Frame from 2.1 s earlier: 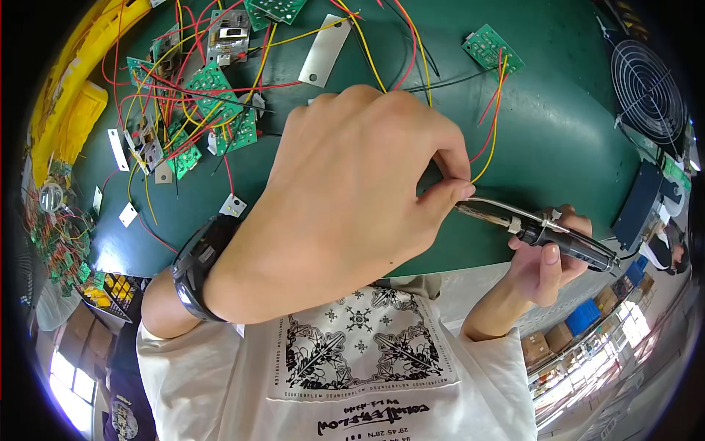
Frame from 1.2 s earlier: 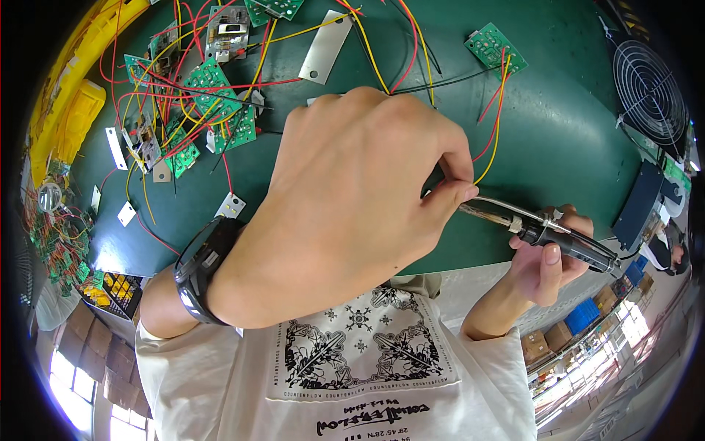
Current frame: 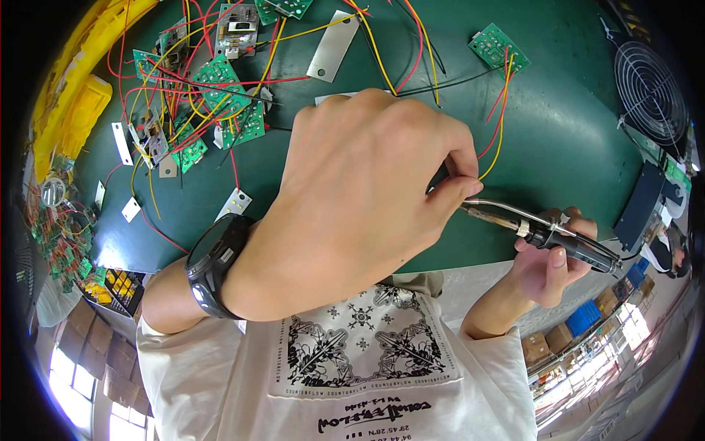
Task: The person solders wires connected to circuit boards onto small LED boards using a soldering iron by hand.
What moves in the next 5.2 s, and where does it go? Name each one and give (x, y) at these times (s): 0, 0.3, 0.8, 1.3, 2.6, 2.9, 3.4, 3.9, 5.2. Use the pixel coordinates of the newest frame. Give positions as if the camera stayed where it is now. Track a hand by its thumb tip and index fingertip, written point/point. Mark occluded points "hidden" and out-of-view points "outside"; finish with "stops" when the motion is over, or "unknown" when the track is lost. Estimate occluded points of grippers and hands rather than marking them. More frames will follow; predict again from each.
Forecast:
soldering iron: (551, 236) (546, 241) (542, 213) (550, 186) (555, 176) (556, 176) (559, 172) (550, 174) (542, 177)
wired circuit board with LED board: (499, 126) (494, 131) (465, 142) hidden hidden hidden hidden hidden hidden
wired circuit board with LED board: (99, 196) (99, 196) (99, 196) (99, 196) (99, 196) (106, 187) (81, 239) hidden hidden
left hand: (461, 180)/(453, 172) (459, 172)/(450, 161) (472, 42)/(511, 37) unknown
right hand: (555, 256)/(563, 219) (552, 257)/(561, 222) (545, 220)/(552, 195) (560, 193)/(559, 178) (569, 187)/(571, 165) (571, 186)/(571, 165) (573, 181)/(575, 164) (564, 183)/(569, 163) (553, 181)/(555, 164)

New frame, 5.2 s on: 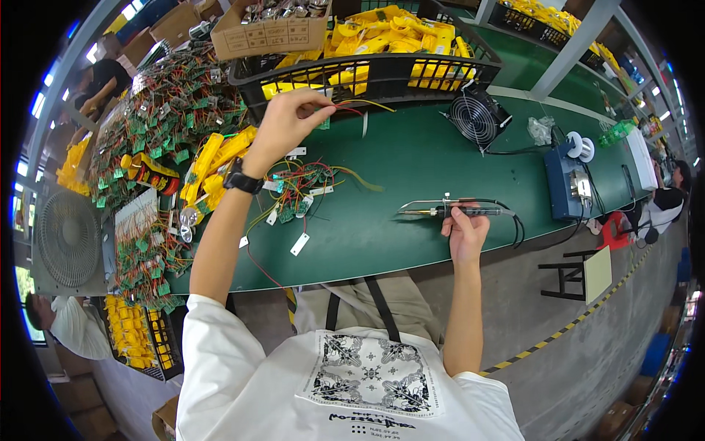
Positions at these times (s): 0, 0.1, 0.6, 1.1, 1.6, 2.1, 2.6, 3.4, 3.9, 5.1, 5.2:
soldering iron: (449, 211) (449, 211) (492, 221) (482, 220) (487, 222) (478, 219) (453, 196) (451, 199) (437, 203) (465, 210) (466, 212)
wired circuit board with LED board: (344, 110) (342, 97) (393, 148) (369, 209) (383, 199) (382, 199) (391, 199) (390, 206) (391, 207) stops
left hand: (332, 112)/(327, 108) (332, 104)/(328, 101) (373, 156)/(371, 150) (358, 225)/(357, 210) (372, 211)/(372, 206) (371, 208)/(370, 204) (366, 223)/(379, 208) (378, 221)/(377, 211) (372, 224)/(382, 211) (385, 219)/(383, 210) (388, 221)/(385, 212)
right hand: (454, 207)/(454, 200) (454, 208)/(454, 201) (499, 223)/(498, 213) (493, 220)/(490, 211) (498, 220)/(495, 211) (489, 214)/(488, 206) (457, 194)/(458, 185) (456, 201)/(463, 191) (432, 208)/(446, 198) (468, 211)/(474, 203) (469, 213)/(475, 205)

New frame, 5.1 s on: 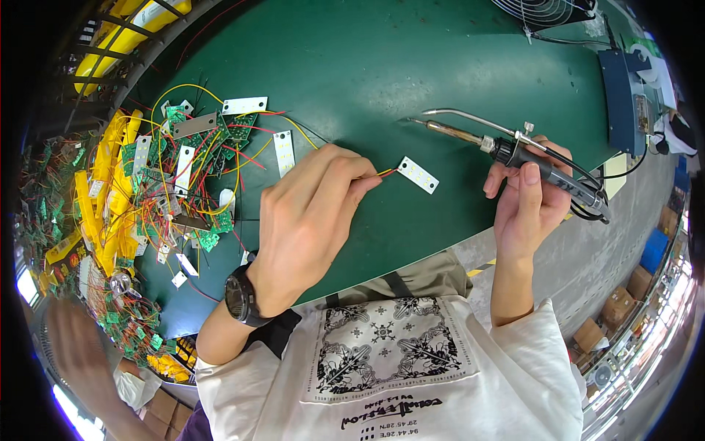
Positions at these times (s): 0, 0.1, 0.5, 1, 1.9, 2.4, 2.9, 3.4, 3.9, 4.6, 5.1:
soldering iron: (515, 154) (517, 157) (518, 167) (519, 174) stops
wired circuit board with LED board: (388, 172) (388, 173) (393, 176) (395, 180) (402, 176) (402, 178) (403, 179) (405, 177) stops
left hand: (368, 183)/(361, 172) (374, 183)/(365, 174) (379, 185)/(369, 179) (375, 191)/(372, 182) (385, 185)/(381, 181) (385, 188)/(384, 181) (385, 188)/(385, 182) (383, 188)/(385, 182) (391, 187)/(386, 180) (383, 189)/(388, 180) (383, 193)/(389, 180)
right hand: (525, 163)/(530, 140) (527, 165)/(531, 142) (528, 178)/(527, 148) (530, 179)/(530, 150) (519, 182)/(525, 153) (516, 187)/(522, 155) (516, 187)/(524, 156) (520, 187)/(526, 154) stops

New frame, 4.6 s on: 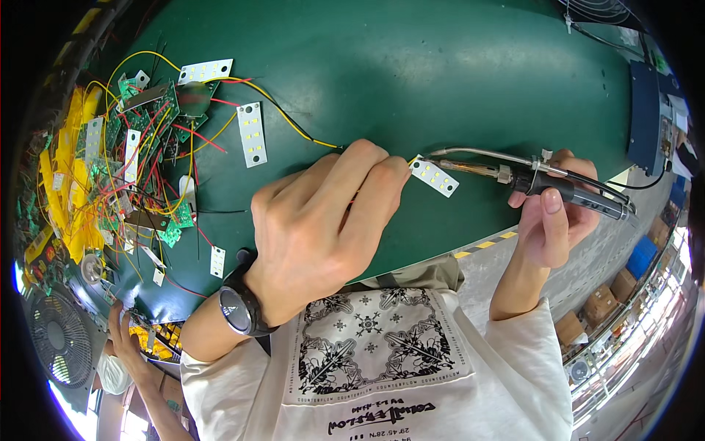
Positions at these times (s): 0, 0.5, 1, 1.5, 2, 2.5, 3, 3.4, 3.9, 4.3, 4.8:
soldering iron: (538, 183) (539, 183) (547, 181) (546, 152) (548, 126) (555, 127) (557, 124) (559, 126) (560, 132) (557, 131) (549, 125)
wired circuit board with LED board: (411, 166) (412, 166) (412, 165) (388, 150) (336, 165) (73, 228) (88, 284) stops
wired circuit board with LED board: hidden hidden hidden hidden hidden hidden hidden (188, 198) (191, 196) (86, 209) hidden
tangle of wired circuit boards: (153, 152) (153, 152) (153, 152) (153, 152) (153, 152) (153, 152) (153, 152) (153, 152) (153, 152) (153, 152) (128, 102)
left hand: (378, 178)/(385, 169) (377, 183)/(388, 168) (380, 180)/(387, 172) (385, 168)/(376, 164) (313, 232)/(293, 223) (62, 279)/(69, 277) (67, 266)/(59, 270) (206, 213)/(176, 220) (208, 209)/(186, 197) (90, 232)/(86, 204) unknown
right hand: (544, 193)/(551, 158) (546, 193)/(551, 159) (559, 191)/(563, 157) (558, 159)/(563, 134) (555, 130)/(554, 113) (571, 132)/(564, 116) (573, 133)/(566, 118) (574, 137)/(567, 120) (579, 137)/(570, 118) (575, 135)/(568, 118) (561, 128)/(556, 109)

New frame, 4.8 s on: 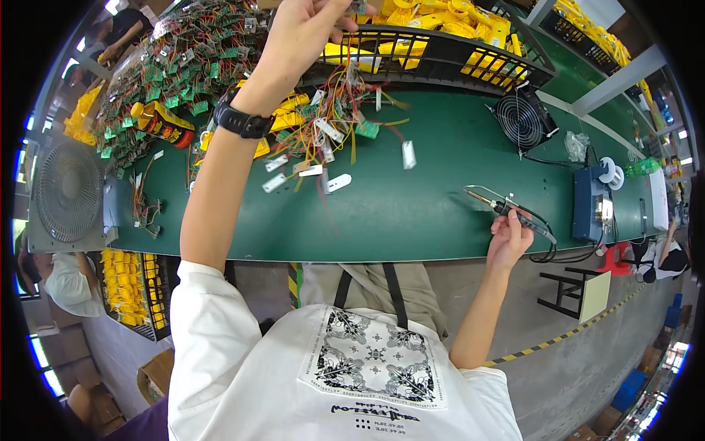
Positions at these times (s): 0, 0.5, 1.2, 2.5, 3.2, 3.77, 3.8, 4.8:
soldering iron: (508, 211) (509, 210) (513, 211) (518, 214) (519, 216) (475, 213) (474, 213) (487, 236)
wired circuit board with LED board: (355, 28) (393, 19) (379, 213) (377, 210) (388, 212) (391, 207) (392, 205) (409, 218)
tangle of wired circuit boards: (336, 119) (349, 128) stops
left hand: outside/(359, 1) (369, 5)/(388, 9) (360, 253)/(364, 242) (356, 221)/(361, 197) (381, 196)/(375, 188) (380, 188)/(384, 184) (380, 188)/(385, 183) (392, 229)/(400, 221)
right hand: (514, 210)/(513, 203) (516, 211)/(515, 203) (521, 212)/(519, 206) (527, 216)/(524, 208) (529, 220)/(527, 210) (480, 217)/(485, 207) (479, 216)/(484, 207) (486, 238)/(494, 226)

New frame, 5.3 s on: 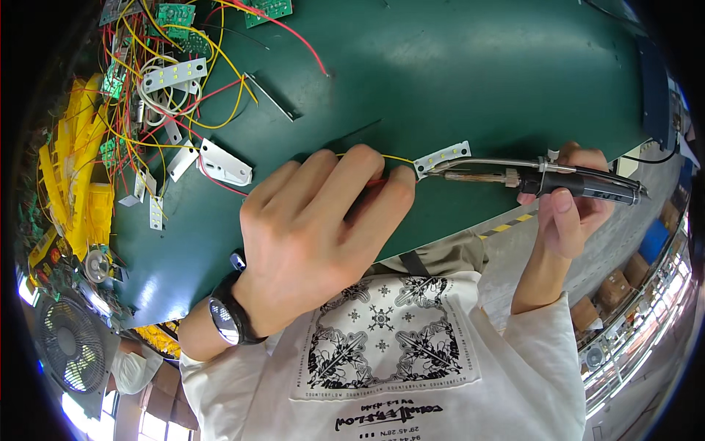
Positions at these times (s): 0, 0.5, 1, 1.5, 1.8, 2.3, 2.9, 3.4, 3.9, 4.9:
soldering iron: (546, 182) (547, 184) (547, 183) (551, 184) (552, 184) (564, 165) (560, 133) (568, 124) (569, 118) (578, 79)
wired circuit board with LED board: (402, 161) (404, 161) (405, 161) (405, 161) (405, 161) (400, 160) (383, 169) (285, 338) (80, 300) (109, 355)
left hand: (367, 198)/(388, 177) (367, 184)/(389, 170) (371, 183)/(390, 170) (373, 183)/(391, 169) (377, 187)/(391, 170) (371, 187)/(390, 164) (335, 154)/(331, 137) (267, 234)/(249, 227) (89, 295)/(89, 289) (162, 283)/(149, 279)
right hand: (553, 198)/(564, 153) (554, 200)/(563, 156) (555, 200)/(561, 157) (561, 198)/(563, 155) (562, 200)/(565, 157) (574, 176)/(574, 138) (568, 137)/(570, 114) (576, 128)/(573, 104) (587, 127)/(579, 105) (595, 88)/(585, 77)

